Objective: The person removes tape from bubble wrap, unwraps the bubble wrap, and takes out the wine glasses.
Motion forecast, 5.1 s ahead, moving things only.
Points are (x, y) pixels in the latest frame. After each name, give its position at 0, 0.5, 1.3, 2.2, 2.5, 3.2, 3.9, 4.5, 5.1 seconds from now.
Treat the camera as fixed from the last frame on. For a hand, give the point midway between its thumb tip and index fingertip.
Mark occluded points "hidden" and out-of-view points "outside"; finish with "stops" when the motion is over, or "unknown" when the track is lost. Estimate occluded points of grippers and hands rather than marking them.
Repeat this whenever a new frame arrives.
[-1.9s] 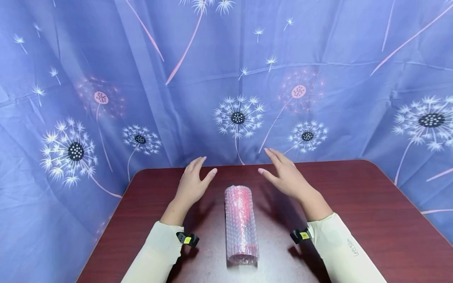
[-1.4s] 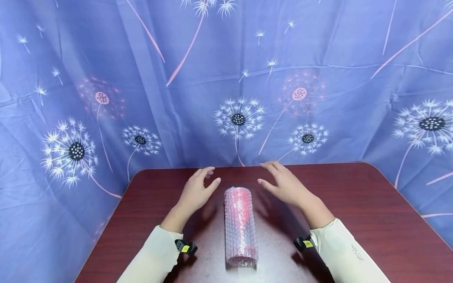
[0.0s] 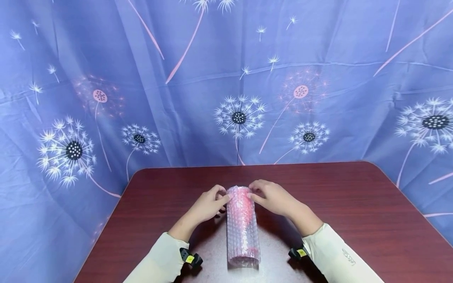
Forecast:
red cylindrical package in bubble wrap: (243, 226) (240, 217) (240, 204) (239, 205) (240, 206) (236, 205) (232, 202) stops
left hand: (232, 195) (230, 187) (229, 179) (231, 178) (232, 179) (231, 179) stops
right hand: (251, 192) (248, 187) (250, 176) (257, 175) stops

